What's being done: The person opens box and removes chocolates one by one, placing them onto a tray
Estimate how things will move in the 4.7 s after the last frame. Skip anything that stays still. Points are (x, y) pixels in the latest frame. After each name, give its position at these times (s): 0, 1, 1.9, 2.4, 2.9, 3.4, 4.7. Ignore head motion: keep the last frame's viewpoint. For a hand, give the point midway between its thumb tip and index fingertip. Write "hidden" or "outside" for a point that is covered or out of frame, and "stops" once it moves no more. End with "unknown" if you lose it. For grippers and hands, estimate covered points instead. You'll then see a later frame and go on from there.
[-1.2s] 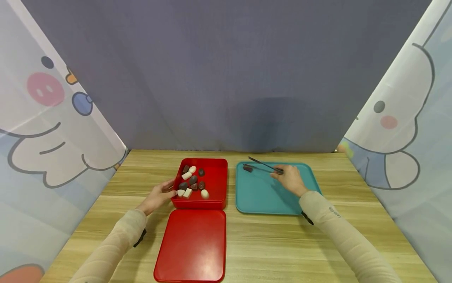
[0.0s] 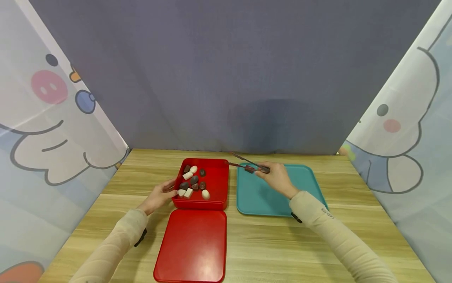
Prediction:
dark tongs: (250, 165) (227, 189) (221, 192) (221, 191) (221, 191) (222, 189) (242, 174)
white oval chocolate: (206, 194) (206, 194) (206, 194) (205, 192) (204, 192) (204, 188) (221, 171)
right hand: (256, 171) (236, 193) (227, 198) (226, 197) (226, 197) (228, 194) (249, 181)

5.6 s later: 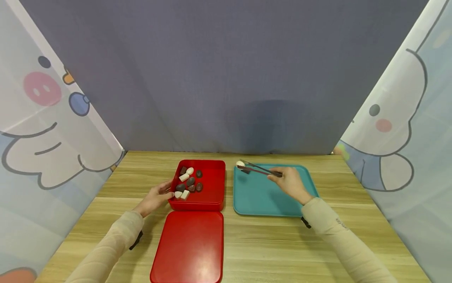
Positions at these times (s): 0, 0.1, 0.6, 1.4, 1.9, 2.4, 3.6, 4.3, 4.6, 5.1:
dark tongs: (261, 170) (264, 170) (272, 172) (274, 175) (274, 176) (275, 177) (275, 177) (262, 175) (251, 176) (236, 180)
white oval chocolate: (240, 164) (243, 164) (253, 166) (256, 171) stops
right hand: (269, 177) (272, 177) (281, 179) (283, 182) (283, 182) (283, 183) (283, 184) (270, 182) (261, 184) (243, 187)

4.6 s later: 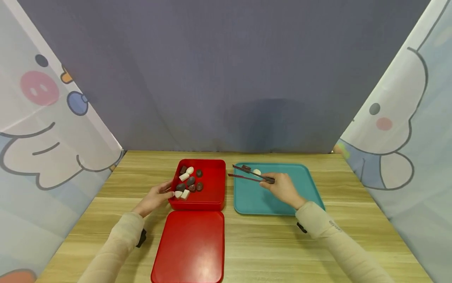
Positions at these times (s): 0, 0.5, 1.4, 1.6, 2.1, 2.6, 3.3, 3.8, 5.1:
dark tongs: (252, 175) (237, 180) (219, 184) (217, 185) (214, 186) (213, 184) (212, 183) (213, 183) (221, 183)
right hand: (262, 183) (244, 186) (225, 189) (223, 189) (220, 189) (220, 189) (219, 188) (219, 188) (227, 190)

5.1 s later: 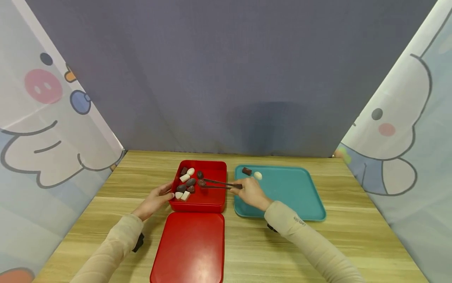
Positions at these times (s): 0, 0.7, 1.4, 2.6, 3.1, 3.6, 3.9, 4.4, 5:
dark tongs: (222, 185) (228, 183) (242, 178) (266, 171) (279, 174) (287, 175) (288, 176) stops
brown oval chocolate: (202, 182) (207, 180) (220, 172) (243, 164) (258, 166) (266, 167) (268, 168) (269, 172) (269, 173)
right hand: (228, 191) (236, 189) (249, 185) (274, 179) (289, 182) (297, 182) (299, 183) stops

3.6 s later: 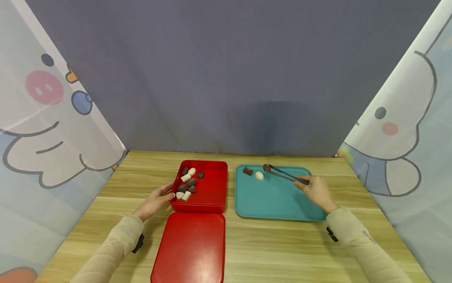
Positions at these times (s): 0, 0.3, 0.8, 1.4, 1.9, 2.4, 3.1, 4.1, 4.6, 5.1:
dark tongs: (288, 175) (290, 176) (289, 178) (288, 179) (288, 180) (291, 180) (274, 171) (240, 176) (229, 176) (219, 176)
right hand: (298, 182) (300, 183) (300, 186) (299, 187) (299, 188) (301, 187) (283, 180) (248, 183) (235, 183) (225, 182)

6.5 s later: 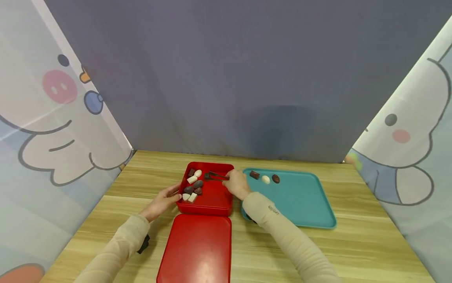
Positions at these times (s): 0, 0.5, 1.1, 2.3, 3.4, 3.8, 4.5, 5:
dark tongs: (218, 177) (218, 178) (218, 177) (228, 181) (249, 183) (260, 180) (279, 180) (292, 182)
dark round chocolate: (207, 176) (207, 176) (204, 174) (209, 178) (228, 177) (238, 173) (257, 171) (272, 173)
right hand: (222, 185) (222, 184) (223, 183) (234, 189) (257, 192) (268, 190) (288, 188) (302, 190)

